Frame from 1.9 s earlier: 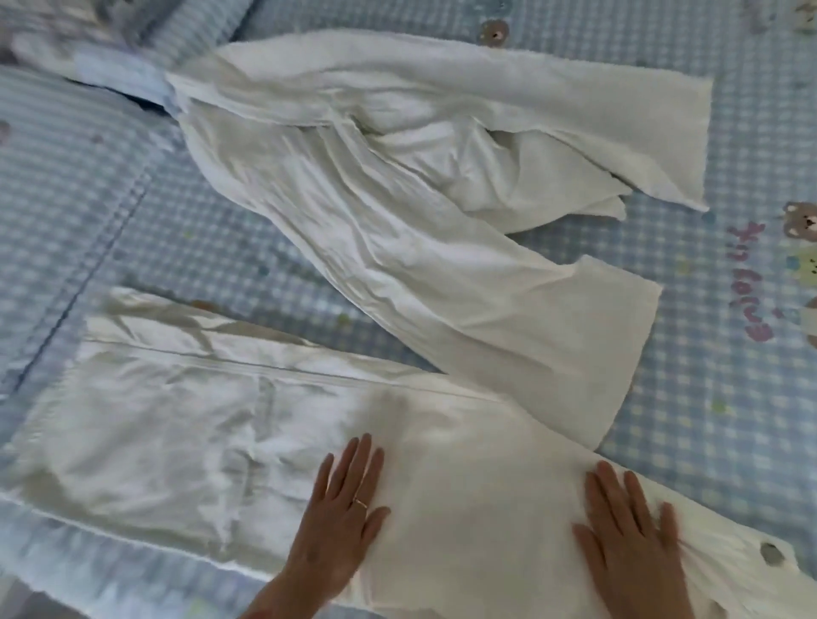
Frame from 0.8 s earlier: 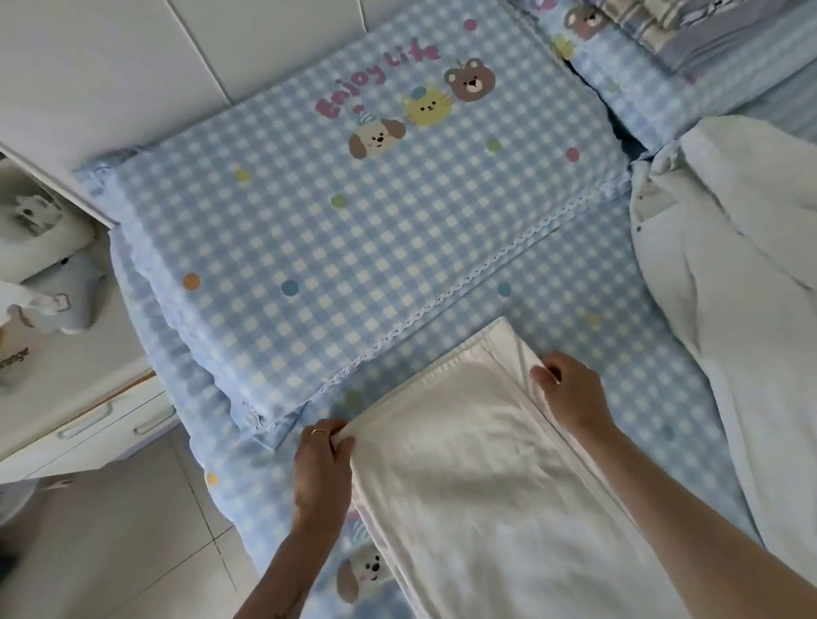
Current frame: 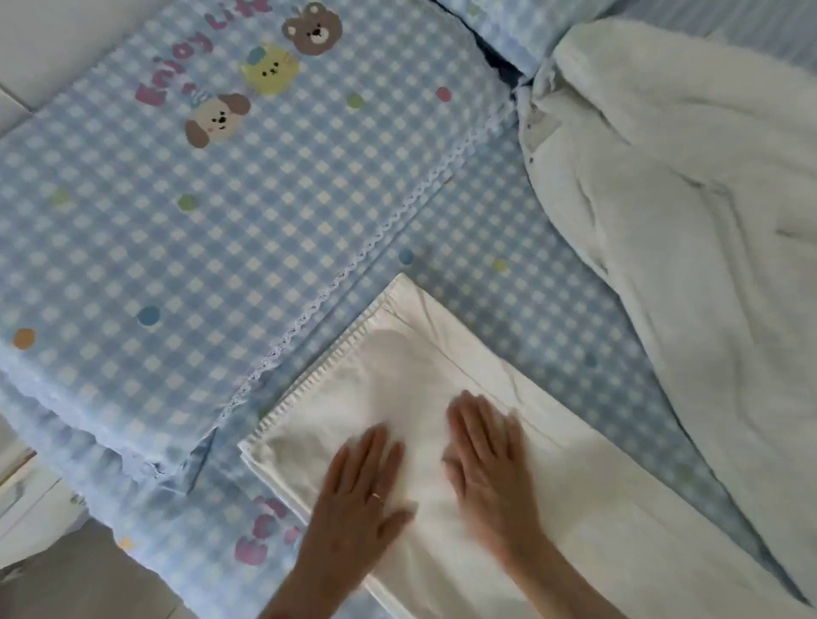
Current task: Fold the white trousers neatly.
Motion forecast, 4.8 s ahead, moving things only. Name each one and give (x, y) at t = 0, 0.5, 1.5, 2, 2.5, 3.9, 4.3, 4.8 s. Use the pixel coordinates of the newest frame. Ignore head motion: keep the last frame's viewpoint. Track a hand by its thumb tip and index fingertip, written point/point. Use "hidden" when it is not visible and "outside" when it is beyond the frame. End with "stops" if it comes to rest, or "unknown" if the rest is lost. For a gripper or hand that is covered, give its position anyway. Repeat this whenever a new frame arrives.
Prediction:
white trousers with metal button: (549, 510) outside outside outside (617, 614) (473, 515) (442, 470) outside
left hand: (410, 510)/(395, 452) outside/(574, 573) outside outside (594, 599)/(580, 615) (323, 456)/(304, 431) (280, 443)/(270, 421) outside/(531, 605)
right hand: (446, 458)/(450, 413) outside outside outside outside (454, 439)/(437, 388) (382, 321)/(366, 297) (674, 491)/(638, 476)

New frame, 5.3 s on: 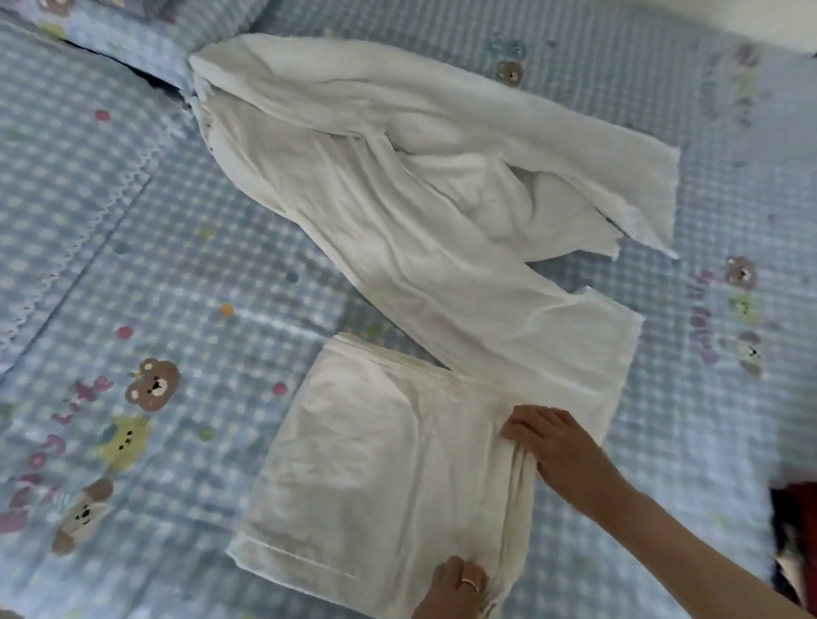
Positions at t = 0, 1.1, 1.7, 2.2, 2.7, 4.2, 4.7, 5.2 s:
white trousers with metal button: (389, 479) (408, 439) outside outside outside hidden hidden hidden
white wide-leg trousers: (421, 217) (421, 217) (421, 217) (421, 217) (421, 217) (424, 264) (377, 267) (302, 324)
left hand: (504, 610)/(487, 585) (255, 415)/(238, 410) (724, 453)/(698, 450) (772, 414)/(761, 415) (738, 453)/(727, 431) (260, 313)/(292, 274) (163, 323)/(190, 299) (90, 469)/(81, 422)
right hand: (541, 460)/(511, 442) (477, 508)/(505, 510) outside outside outside (442, 421)/(436, 383) unknown

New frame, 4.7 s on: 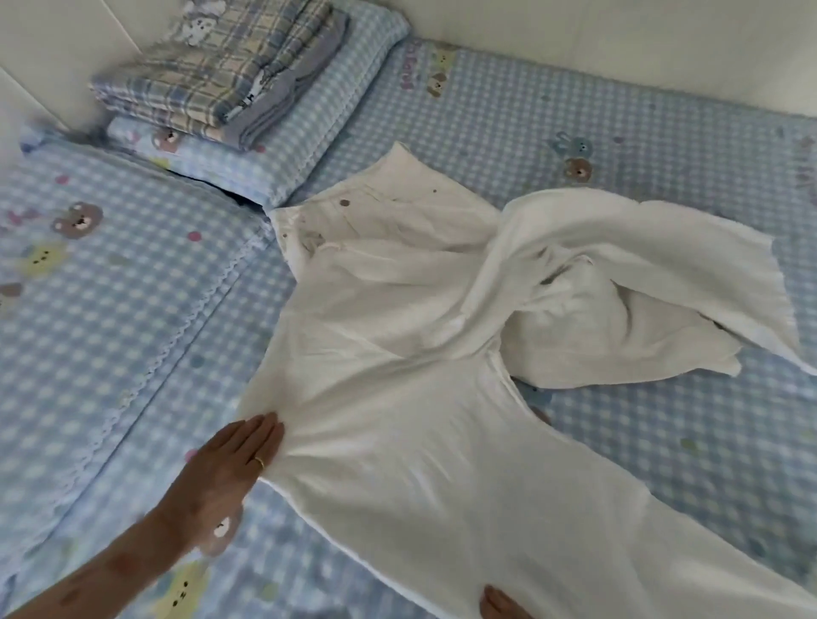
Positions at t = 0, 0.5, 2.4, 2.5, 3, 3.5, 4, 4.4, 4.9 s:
white wide-leg trousers: (466, 396) (397, 456) (437, 519) (437, 519) (442, 384) (522, 508) (555, 495) (549, 470) outside
left hand: (240, 464)/(267, 429) outside/(141, 572) unknown

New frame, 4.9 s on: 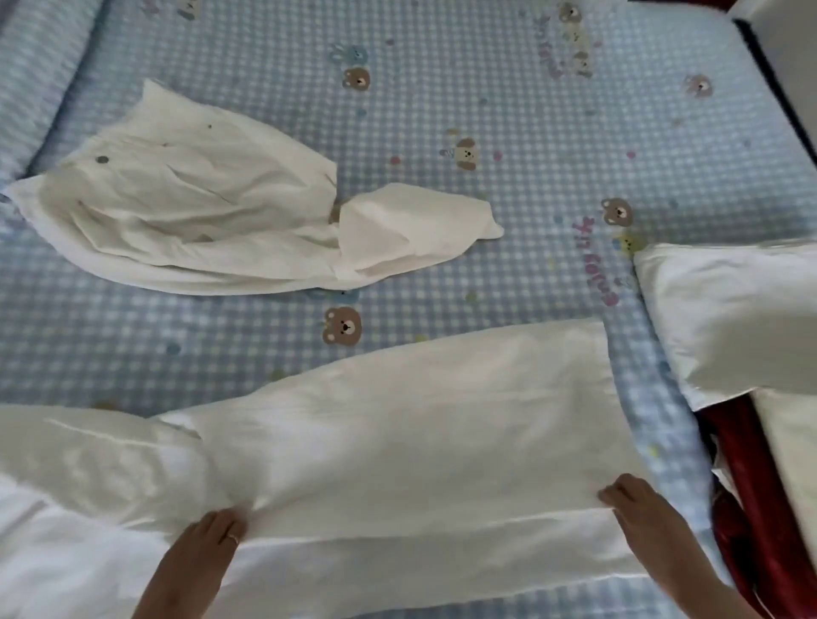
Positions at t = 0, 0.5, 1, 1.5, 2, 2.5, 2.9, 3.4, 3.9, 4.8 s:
white wide-leg trousers: (332, 485) (325, 505) (398, 471) (473, 461) (351, 498) (278, 484) (158, 513) (95, 537) (18, 559) (29, 522)
left hand: (215, 547)/(241, 515) outside/(219, 608) (461, 454)/(466, 432) (502, 363)/(506, 352) (289, 548)/(275, 499) outside outside outside outside outside
right hand: (635, 556)/(613, 522) (653, 609)/(627, 571) (660, 549)/(670, 523) (660, 545)/(657, 528) (495, 482)/(487, 446) (139, 443)/(165, 445) (107, 432)/(117, 425) outside outside outside

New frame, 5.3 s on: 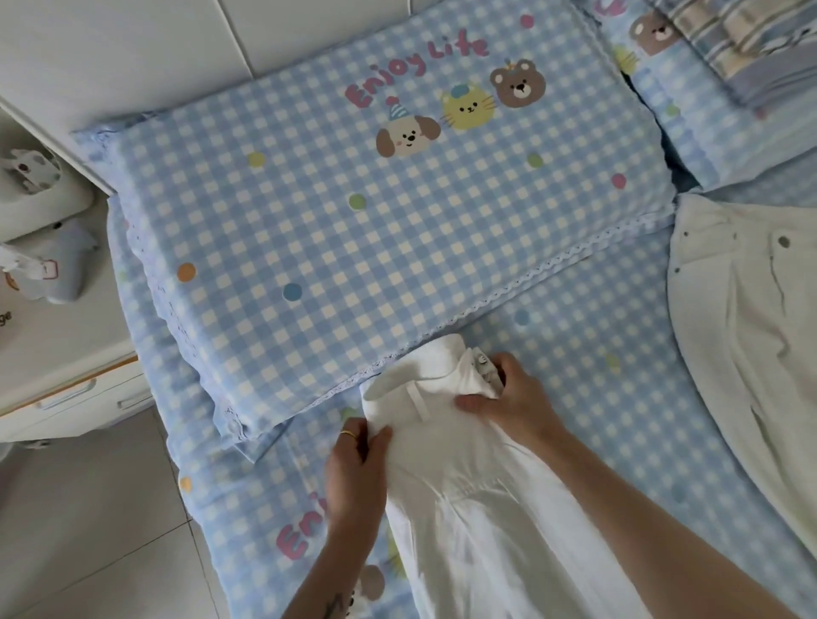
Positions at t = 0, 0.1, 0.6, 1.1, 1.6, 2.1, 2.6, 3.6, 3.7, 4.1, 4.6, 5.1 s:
white wide-leg trousers: (498, 536) (492, 545) outside outside outside outside (574, 608) outside outside outside outside outside
left hand: (386, 427)/(372, 451) (372, 428)/(364, 456) (384, 506)/(346, 490) (554, 599)/(573, 599) (561, 567)/(579, 567) (522, 564)/(537, 506) (438, 463)/(444, 412) (496, 603)/(476, 583) outside outside outside outside/(652, 615)
right hand: (452, 399)/(475, 365) (467, 395)/(494, 364) (663, 594)/(655, 601) outside (611, 604)/(633, 616) (577, 560)/(592, 511) (491, 520)/(514, 475) (603, 534)/(610, 471) outside/(717, 591) outside outside outside

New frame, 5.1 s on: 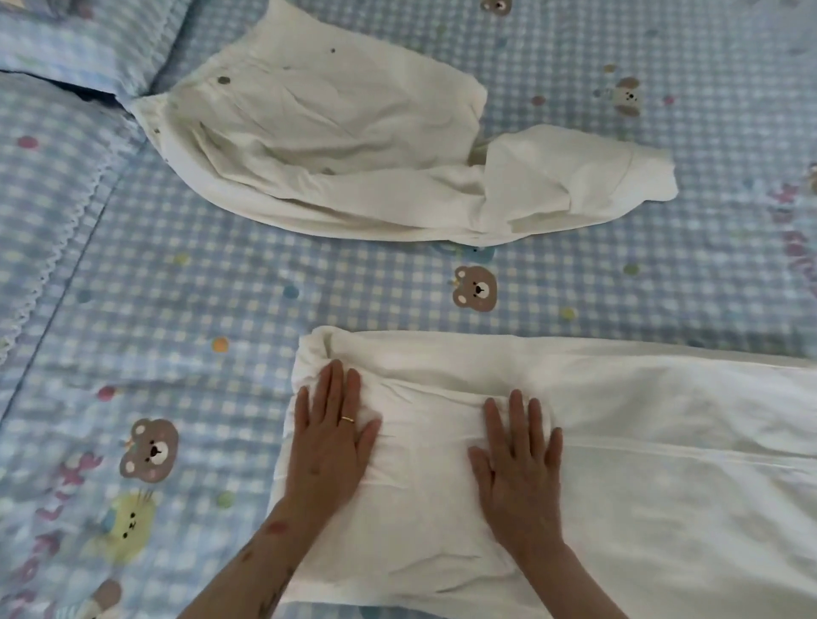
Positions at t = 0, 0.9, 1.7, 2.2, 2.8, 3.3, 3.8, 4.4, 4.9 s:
white wide-leg trousers: (562, 472) (745, 486) (553, 508) (406, 465) (443, 456) outside outside outside outside
left hand: (371, 416)/(346, 375) (787, 382)/outside (366, 333)/(400, 321) (329, 454)/(358, 406) (332, 453)/(323, 450) (790, 360)/(769, 355) outside outside (778, 416)/(764, 351)
right hand: (478, 448)/(494, 406) outside (475, 587)/(468, 515) (374, 473)/(377, 448) (562, 460)/(568, 463) outside outside outside outside

